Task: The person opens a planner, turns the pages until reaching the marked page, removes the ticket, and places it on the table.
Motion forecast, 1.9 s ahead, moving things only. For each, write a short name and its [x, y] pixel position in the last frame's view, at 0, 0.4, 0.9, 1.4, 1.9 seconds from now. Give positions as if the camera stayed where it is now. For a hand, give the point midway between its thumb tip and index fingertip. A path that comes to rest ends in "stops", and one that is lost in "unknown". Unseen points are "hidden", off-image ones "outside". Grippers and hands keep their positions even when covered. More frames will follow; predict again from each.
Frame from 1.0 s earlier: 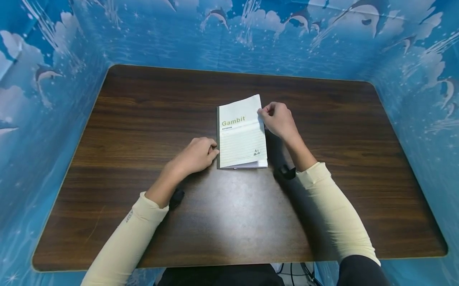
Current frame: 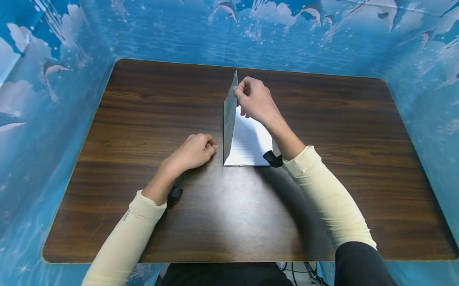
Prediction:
white lined Gambit notebook: [244, 135] [234, 136] [222, 133] stops
left hand: [211, 147] [201, 149] [173, 139] [171, 149] [172, 151]
right hand: [232, 92] [207, 91] [180, 104] [182, 117] [236, 118]

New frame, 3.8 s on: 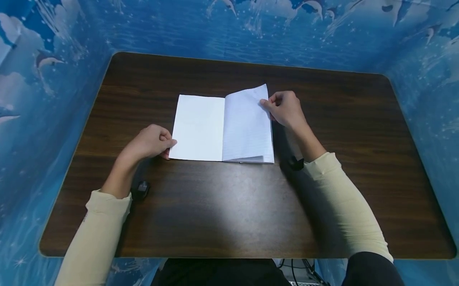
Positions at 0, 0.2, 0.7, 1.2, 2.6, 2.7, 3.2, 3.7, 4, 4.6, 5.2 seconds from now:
right hand: [259, 104] [255, 98] [246, 91] [230, 85] [176, 107] [176, 111] [181, 120] [227, 110] [246, 109] [262, 118] [259, 121]

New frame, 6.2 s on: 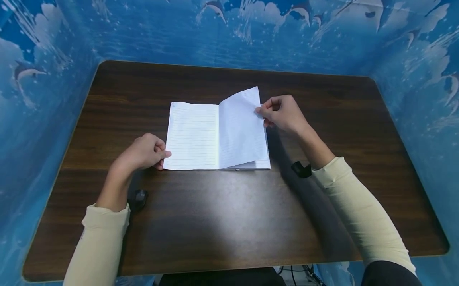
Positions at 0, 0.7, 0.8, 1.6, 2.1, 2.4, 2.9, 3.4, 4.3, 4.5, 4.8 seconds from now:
right hand: [254, 113] [240, 105] [235, 103] [199, 103] [172, 112] [169, 124] [167, 131] [190, 125] [253, 121] [254, 123] [253, 124]

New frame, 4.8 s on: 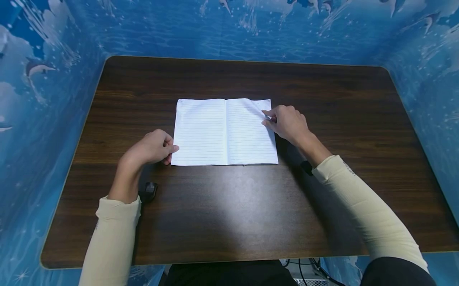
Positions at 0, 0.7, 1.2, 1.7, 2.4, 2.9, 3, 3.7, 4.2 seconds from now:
right hand: [260, 118] [266, 112] [261, 102] [249, 95] [227, 88] [206, 89] [202, 90] [183, 98] [174, 112]

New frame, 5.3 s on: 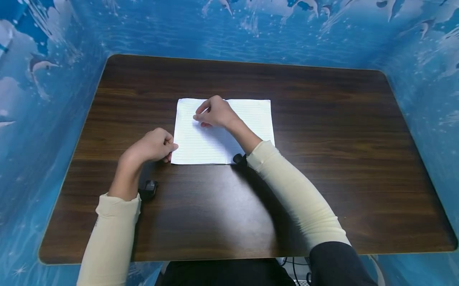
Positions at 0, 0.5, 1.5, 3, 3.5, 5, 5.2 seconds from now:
right hand: [191, 117] [216, 108] [256, 117] [263, 114] [263, 111] [232, 96] [221, 95]

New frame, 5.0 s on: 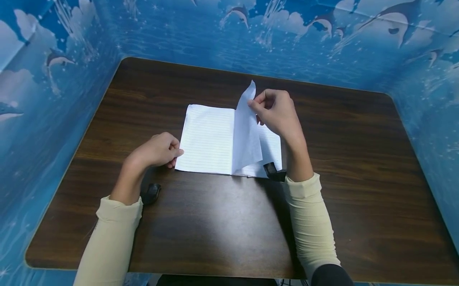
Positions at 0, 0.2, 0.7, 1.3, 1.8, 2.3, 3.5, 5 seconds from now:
right hand: [246, 106] [235, 103] [209, 105] [189, 117] [184, 131] [186, 131] [265, 123] [274, 122]

